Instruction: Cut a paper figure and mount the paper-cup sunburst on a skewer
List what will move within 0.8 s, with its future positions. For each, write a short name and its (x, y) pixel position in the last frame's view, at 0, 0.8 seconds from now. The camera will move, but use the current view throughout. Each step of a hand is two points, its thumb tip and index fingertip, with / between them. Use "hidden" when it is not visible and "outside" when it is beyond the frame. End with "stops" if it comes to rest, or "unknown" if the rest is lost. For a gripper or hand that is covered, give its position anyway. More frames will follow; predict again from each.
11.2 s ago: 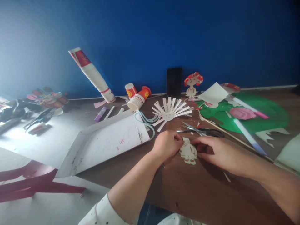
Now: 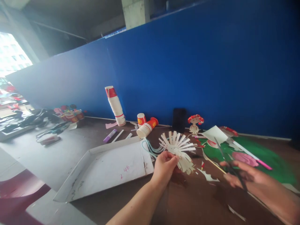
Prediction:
white paper figure cutout: (184, 162) (200, 167)
black-handled scissors: (230, 166) (211, 162)
left hand: (181, 153)/(174, 159) (196, 161)/(191, 165)
right hand: (223, 173)/(222, 166) (202, 164)/(204, 157)

